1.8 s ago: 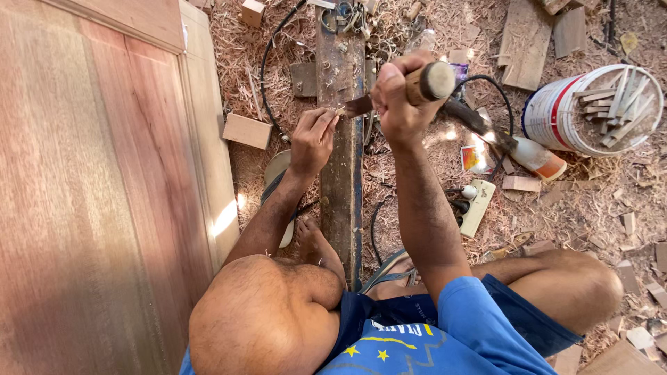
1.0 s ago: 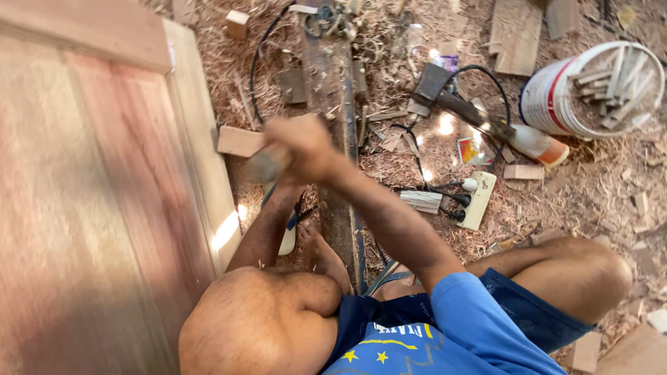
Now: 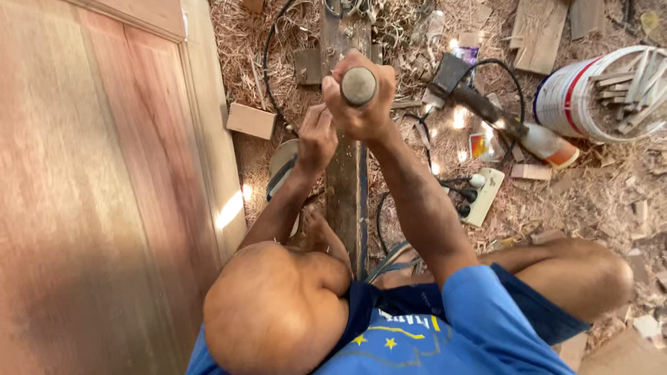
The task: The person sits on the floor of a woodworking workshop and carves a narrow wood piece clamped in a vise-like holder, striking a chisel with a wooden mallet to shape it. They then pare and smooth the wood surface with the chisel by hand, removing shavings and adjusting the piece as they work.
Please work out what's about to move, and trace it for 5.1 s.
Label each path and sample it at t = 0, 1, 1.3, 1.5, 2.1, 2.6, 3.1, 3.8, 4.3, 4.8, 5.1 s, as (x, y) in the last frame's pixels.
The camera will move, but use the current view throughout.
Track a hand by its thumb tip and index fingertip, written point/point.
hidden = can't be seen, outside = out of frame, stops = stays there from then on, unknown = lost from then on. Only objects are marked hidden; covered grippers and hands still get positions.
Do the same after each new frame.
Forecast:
wooden-handled chisel: (354, 94) (349, 94) (352, 84) (341, 78) (410, 94) (380, 95) (327, 124) (377, 82) (352, 91) (369, 104) (368, 109)
left hand: (334, 115)/(335, 105) (341, 86)/(342, 72) (339, 108)/(340, 100) (334, 107)/(331, 90) (339, 115)/(337, 105) (339, 116)/(338, 107) (338, 122)/(333, 110) (335, 114)/(332, 112) (338, 111)/(336, 104) (339, 112)/(341, 98) (339, 109)/(341, 98)
right hand: (331, 75)/(337, 85) (329, 84)/(335, 85) (330, 76)/(335, 83) (318, 79)/(322, 77) (402, 75)/(408, 80) (365, 77)/(375, 84) (299, 125)/(319, 103) (363, 63)/(369, 61) (331, 81)/(335, 89) (331, 83)/(343, 78) (334, 84)/(339, 90)

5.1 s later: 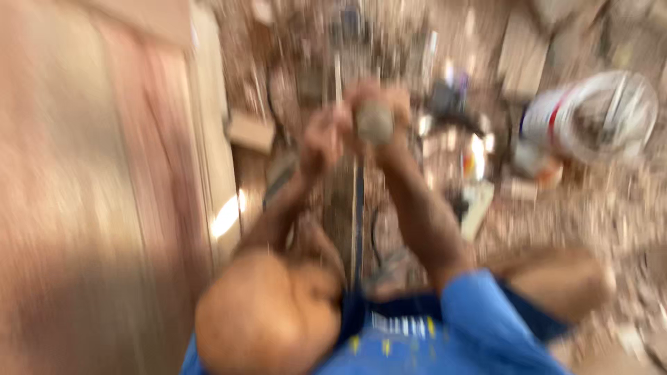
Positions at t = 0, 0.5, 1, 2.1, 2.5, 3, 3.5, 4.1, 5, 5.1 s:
wooden-handled chisel: (368, 123) (366, 105) (361, 105) (365, 103) (416, 111) (428, 136) (463, 138) (429, 136) (450, 119) (458, 119)
small pale wood stick: hidden hidden hidden (335, 126) (330, 128) (332, 128) (326, 113) (319, 93) (360, 70) (347, 64)
left hand: (337, 124)/(339, 114) (340, 118)/(341, 107) (338, 123)/(341, 112) (334, 122)/(336, 113) (326, 131)/(325, 123) (322, 132)/(320, 128) (379, 121)/(380, 119) (321, 92)/(302, 65) (365, 92)/(363, 81) (349, 87)/(347, 76)
right hand: (336, 98)/(341, 104) (343, 96)/(345, 101) (338, 90)/(342, 102) (338, 91)/(348, 84) (421, 87)/(427, 93) (443, 111)/(445, 117) (457, 128)/(455, 130) (452, 164)/(436, 165) (437, 152)/(451, 131) (445, 152)/(455, 131)

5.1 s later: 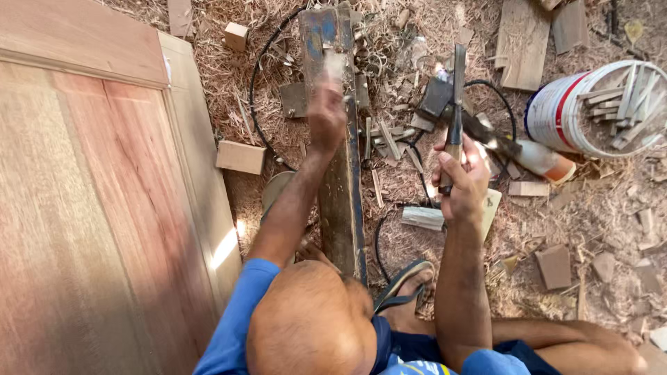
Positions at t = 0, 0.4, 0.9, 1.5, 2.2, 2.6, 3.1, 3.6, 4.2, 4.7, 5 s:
wooden-handled chisel: (455, 120) (433, 125) (435, 131) (361, 113) (351, 110) (348, 137) (352, 143) (353, 119) (350, 107) (356, 127) (354, 124)
small pale wood stick: (333, 71) (360, 104) (349, 90) (335, 73) (336, 81) (335, 76) (336, 77) (337, 69) (337, 83) (339, 75) (337, 70)
left hand: (338, 95)/(335, 83) (329, 93)/(332, 86) (360, 125)/(360, 125) (336, 92)/(332, 82) (339, 101)/(335, 100) (333, 103)/(329, 110) (330, 105)/(329, 112) (335, 103)/(332, 110) stops
right hand: (445, 157)/(454, 132) (428, 159)/(433, 143) (427, 158)/(436, 141) (369, 145)/(379, 121) (361, 145)/(366, 124) (354, 177)/(362, 157) (357, 164)/(364, 145) (360, 155)/(366, 136) stops

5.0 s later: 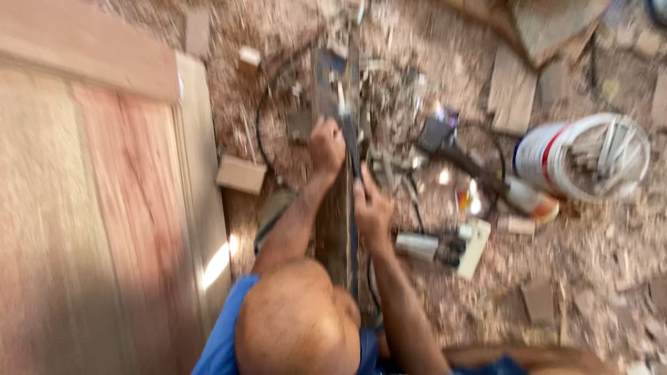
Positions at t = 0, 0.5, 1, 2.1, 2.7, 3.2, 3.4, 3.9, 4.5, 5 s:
wooden-handled chisel: (353, 152) (356, 143) (349, 155) (360, 138) (351, 165) (350, 145) (352, 166) (352, 164) (351, 139) (351, 149)
left hand: (339, 127)/(335, 135) (343, 129)/(342, 128) (338, 130)/(335, 135) (344, 131)/(341, 122) (339, 128)/(338, 130) (338, 128)/(334, 133) (336, 129)/(333, 133) (337, 128)/(336, 135) (342, 128)/(335, 133) (343, 124)/(337, 128)
right hand: (358, 178)/(365, 159) (362, 176)/(369, 158) (351, 189)/(359, 171) (366, 163)/(369, 147) (355, 190)/(365, 172) (351, 182)/(361, 162) (354, 183)/(361, 165) (355, 200)/(366, 180) (353, 174)/(363, 155) (355, 170)/(363, 152)

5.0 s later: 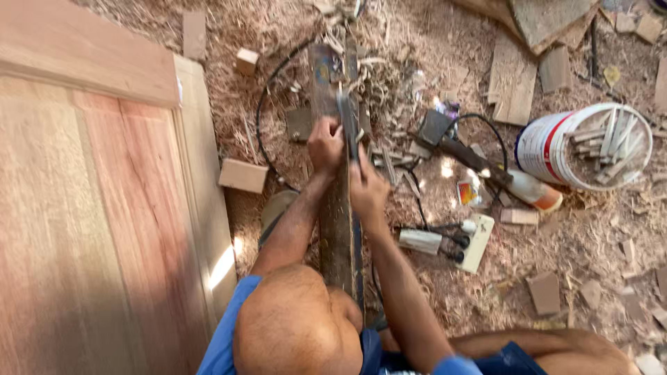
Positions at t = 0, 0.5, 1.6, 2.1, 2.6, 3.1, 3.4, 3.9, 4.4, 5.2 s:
wooden-handled chisel: (351, 144) (354, 137) (354, 159) (352, 140) (351, 130) (352, 136) (351, 165) (350, 152) (349, 156) (389, 180)
small pale wood stick: (340, 104) (341, 108) (342, 102) (341, 105) (340, 104) (339, 108) (340, 103) (338, 100) (336, 100) (422, 137)
left hand: (342, 119)/(337, 123) (342, 124)/(340, 122) (339, 124)/(336, 129) (341, 126)/(334, 131) (340, 125)/(335, 121) (339, 125)/(336, 125) (336, 127)/(332, 130) (335, 124)/(332, 129) (333, 123)/(329, 131) (396, 152)/(397, 150)
right hand: (356, 165)/(363, 146) (357, 161)/(366, 142) (355, 176)/(364, 156) (355, 170)/(364, 151) (355, 160)/(363, 141) (353, 168)/(362, 148) (352, 199)/(362, 178) (354, 183)/(364, 163) (349, 174)/(358, 155) (386, 184)/(390, 174)

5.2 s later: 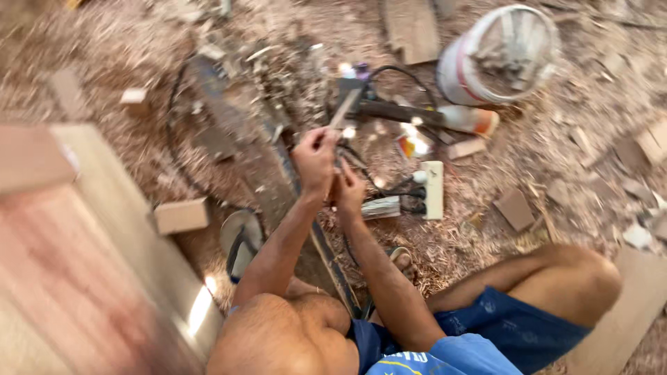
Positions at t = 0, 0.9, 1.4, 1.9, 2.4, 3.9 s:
wooden-handled chisel: (338, 161) (346, 136) (358, 126) (328, 129) (282, 131) (287, 148)
small pale wood stick: (344, 110) (508, 92) stops
small pale wood stick: hidden hidden (281, 124) (260, 120) (254, 102) (258, 100)
left hand: (330, 133)/(332, 130) (302, 142)/(313, 131) (283, 137)/(288, 129) (266, 135)/(266, 127) (268, 120)/(256, 111) (261, 128)/(262, 134)
right hand: (336, 167)/(337, 155) (347, 160)/(346, 150) (360, 152)/(357, 143) (334, 159)/(337, 142) (296, 158)/(298, 132) (302, 183)/(306, 159)

